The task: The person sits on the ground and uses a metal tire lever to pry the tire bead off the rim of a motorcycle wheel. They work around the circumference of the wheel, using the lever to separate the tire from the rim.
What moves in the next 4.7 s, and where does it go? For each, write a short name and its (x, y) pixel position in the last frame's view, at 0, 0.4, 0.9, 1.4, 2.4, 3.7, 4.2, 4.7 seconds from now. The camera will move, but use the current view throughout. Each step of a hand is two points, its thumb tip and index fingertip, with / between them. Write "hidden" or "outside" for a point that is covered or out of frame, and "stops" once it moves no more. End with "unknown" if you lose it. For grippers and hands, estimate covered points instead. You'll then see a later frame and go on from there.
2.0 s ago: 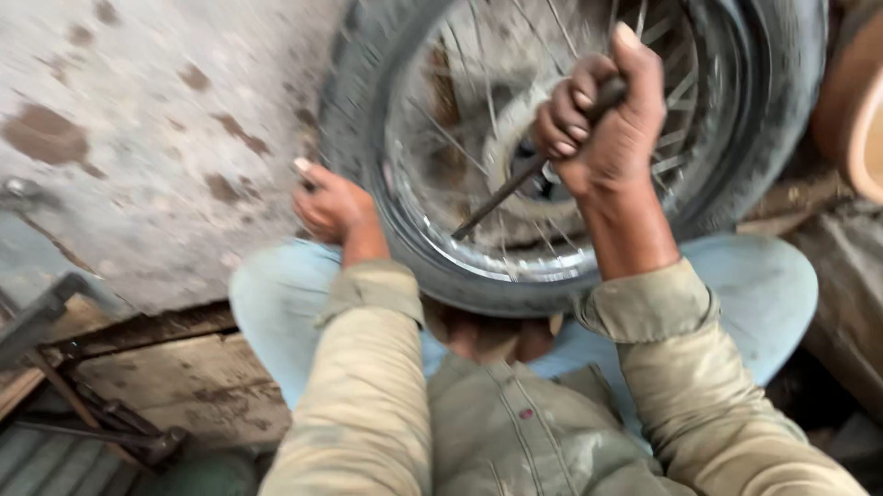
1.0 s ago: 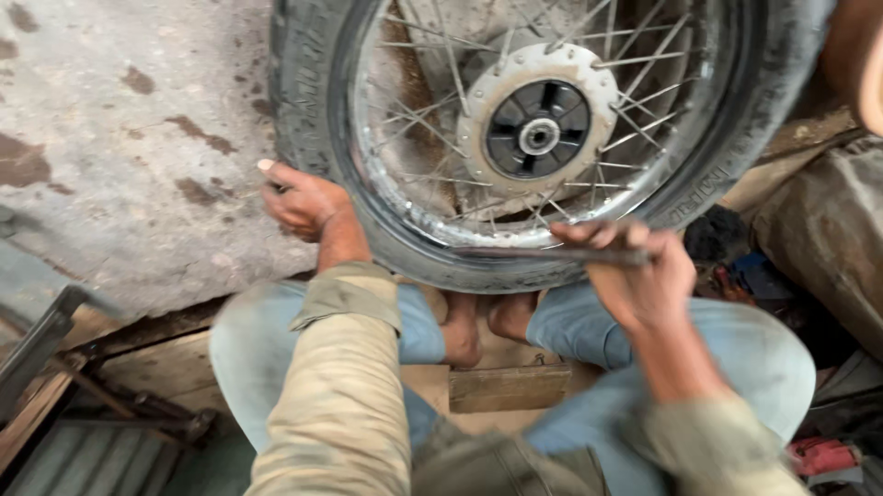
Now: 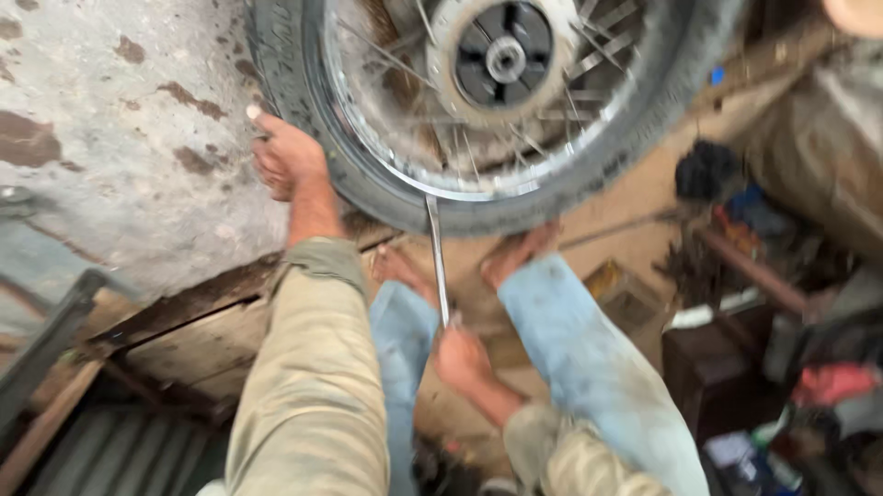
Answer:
metal tire lever: (440, 273) (419, 265) (481, 246) (557, 169) (573, 237) (609, 59) (682, 72) (718, 102)
left hand: (255, 110)/(255, 142) (393, 299)/(364, 285) (591, 306)/(547, 280) (554, 296)/(514, 277) (551, 290)/(513, 270) (629, 276)/(590, 256) stops
right hand: (443, 335)/(454, 319) (397, 311)/(408, 304) (492, 311)/(495, 305) (579, 182)/(610, 184) (600, 273)/(606, 266) (616, 41)/(639, 23) (621, 110)/(634, 105) (782, 97)/(782, 84)

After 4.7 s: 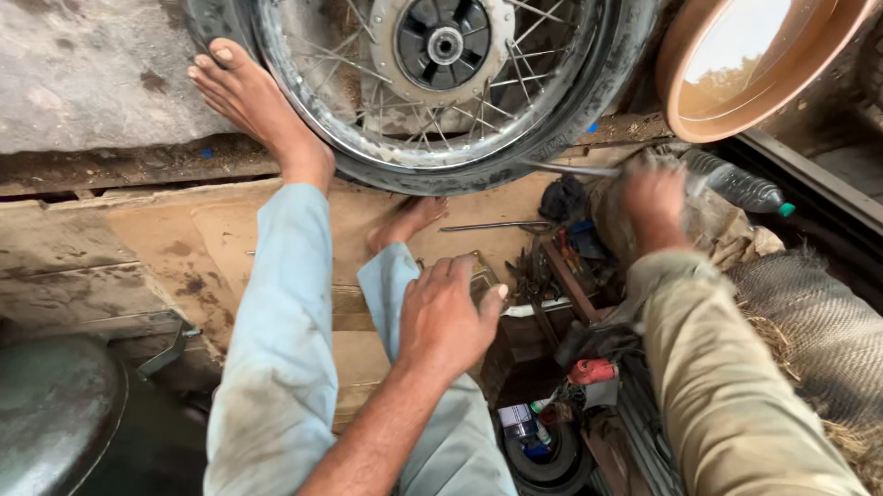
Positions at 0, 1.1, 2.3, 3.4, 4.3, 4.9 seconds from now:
metal tire lever: (593, 171) (532, 157) hidden (383, 92) (449, 151) (494, 192)
left hand: (500, 294)/(473, 264) (497, 287)/(466, 263) (485, 277)/(457, 255) (390, 209)/(373, 195) (305, 194)/(301, 191) (331, 240)/(310, 235)
right hand: (633, 183)/(635, 173) (560, 133)/(523, 159) unknown

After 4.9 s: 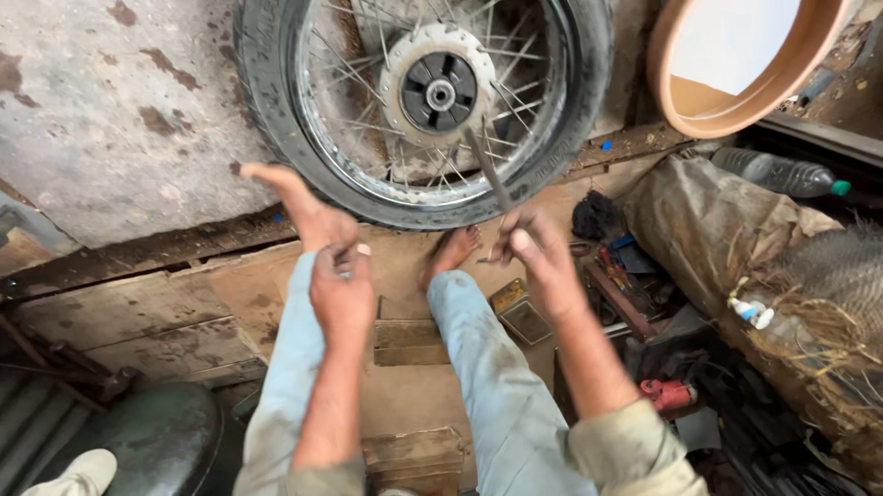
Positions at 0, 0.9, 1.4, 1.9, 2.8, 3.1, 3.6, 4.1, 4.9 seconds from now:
metal tire lever: (495, 186) (513, 266) (560, 234) (671, 135) (666, 88) (656, 84) (537, 153) (438, 142) (382, 262)
spoked motorcycle wheel with tire: (435, 77) (447, 78) (449, 80) (460, 76) (450, 54) (428, 59) (426, 73) (426, 67) (437, 62)
left hand: (362, 250)/(345, 248) (367, 168)/(323, 185) (316, 108)/(243, 104) (306, 137)/(292, 162) (296, 106)/(280, 123) (285, 117)/(262, 135) (284, 134)/(254, 149) (288, 130)/(263, 145) (296, 111)/(256, 124)
right hand: (518, 231)/(509, 226) (514, 313)/(514, 307) (545, 301)/(545, 292) (678, 195)/(686, 177) (687, 115)/(698, 103) (677, 111)/(688, 94) (594, 154)/(596, 141) (452, 138)/(473, 128) (602, 62)/(604, 38)

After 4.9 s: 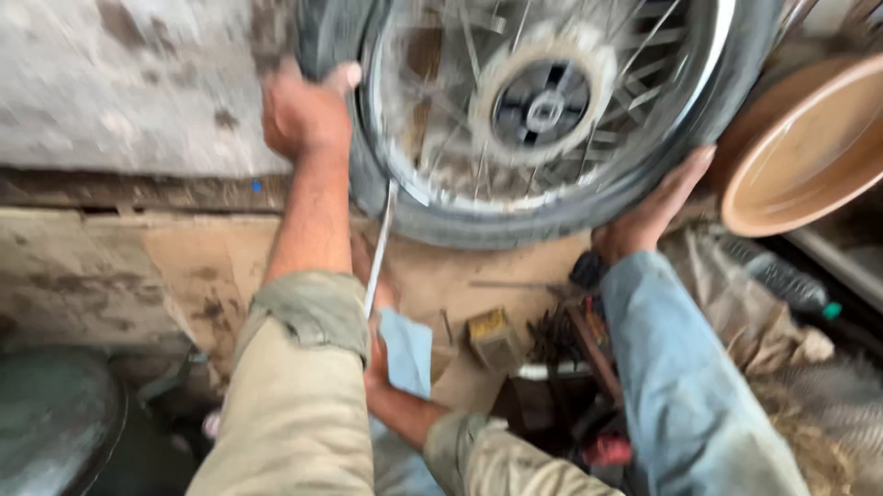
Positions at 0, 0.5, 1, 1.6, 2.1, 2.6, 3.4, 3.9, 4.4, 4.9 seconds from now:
metal tire lever: (377, 269) (391, 178) (458, 263) (529, 59) (542, 184) (514, 171) (506, 251) (516, 175) (484, 251) (448, 273)
spoked motorcycle wheel with tire: (541, 87) (548, 71) (541, 88) (543, 109) (547, 83) (548, 78) (561, 94) (550, 84) (558, 75) (548, 67)
left hand: (354, 64)/(295, 56) (357, 87)/(336, 145) (377, 108)/(335, 171) (377, 104)/(334, 183) (358, 84)/(324, 162) (378, 91)/(325, 163) (387, 93)/(336, 161) (389, 97)/(334, 161) (394, 97)/(337, 155) (370, 77)/(337, 138)
right hand: (707, 167)/(699, 139) (697, 166)/(688, 144) (500, 305)/(505, 279) (551, 123)/(562, 69) (573, 189)/(605, 185) (540, 169)/(570, 170) (526, 277)/(545, 254) (539, 172)/(566, 165) (515, 301)/(517, 287) (438, 318)/(450, 312)

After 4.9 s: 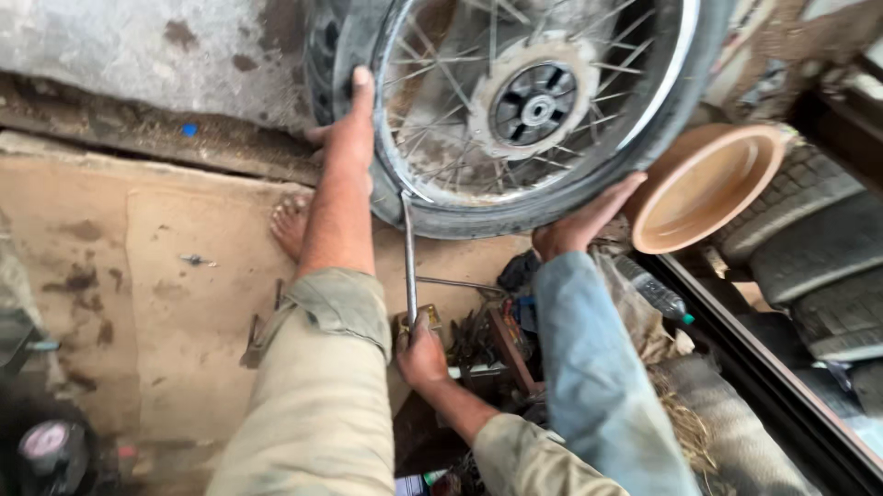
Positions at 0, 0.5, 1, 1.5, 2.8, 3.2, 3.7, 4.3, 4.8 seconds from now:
metal tire lever: (411, 280) (376, 243) (396, 230) (573, 211) (490, 159) (507, 190) (385, 270) (429, 262) (464, 257)
spoked motorcycle wheel with tire: (531, 87) (524, 119) (530, 112) (509, 106) (522, 98) (525, 92) (522, 101) (535, 104) (538, 102)
left hand: (363, 72)/(304, 131) (388, 43)/(309, 38) (378, 46)/(261, 55) (373, 26)/(248, 60) (373, 38)/(256, 52) (383, 33)/(263, 41) (380, 43)/(265, 53) (373, 69)/(301, 141) (378, 63)/(308, 138)
right hand: (402, 326)/(412, 319) (360, 288)/(358, 290) (405, 307)/(410, 289) (590, 231)/(587, 216) (512, 162)/(522, 161) (532, 212)/(503, 207) (526, 234)/(527, 224) (619, 208)/(603, 195) (489, 305)/(489, 273)

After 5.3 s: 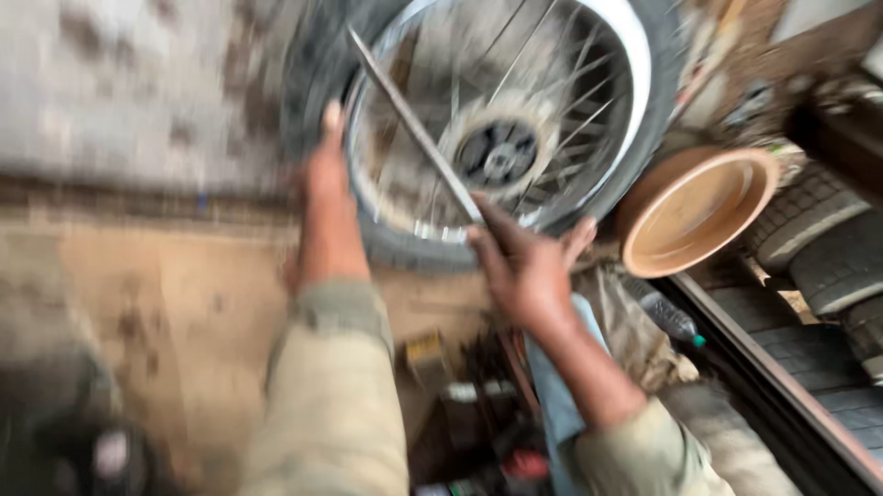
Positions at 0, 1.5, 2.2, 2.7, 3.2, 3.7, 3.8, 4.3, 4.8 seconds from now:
metal tire lever: (430, 149) (481, 198) (400, 297) (404, 284) (430, 222) (561, 249) (593, 234) (570, 189) (565, 214)
spoked motorcycle wheel with tire: (497, 127) (491, 119) (496, 114) (489, 108) (507, 122) (508, 135) stops
left hand: (346, 103)/(287, 174) (341, 105)/(281, 173) (343, 108)/(288, 169) (337, 96)/(279, 159) (352, 103)/(300, 158) (362, 110)/(302, 163) (361, 112)/(302, 164) (352, 116)/(292, 169) (360, 113)/(298, 169)
right hand: (494, 245)/(507, 214) (500, 201)/(488, 208) (400, 353)/(403, 360) (400, 337)/(417, 310) (464, 285)/(479, 251) (602, 264)/(594, 244) (620, 240)/(631, 231) (581, 193)/(610, 179) (578, 221)/(581, 221)

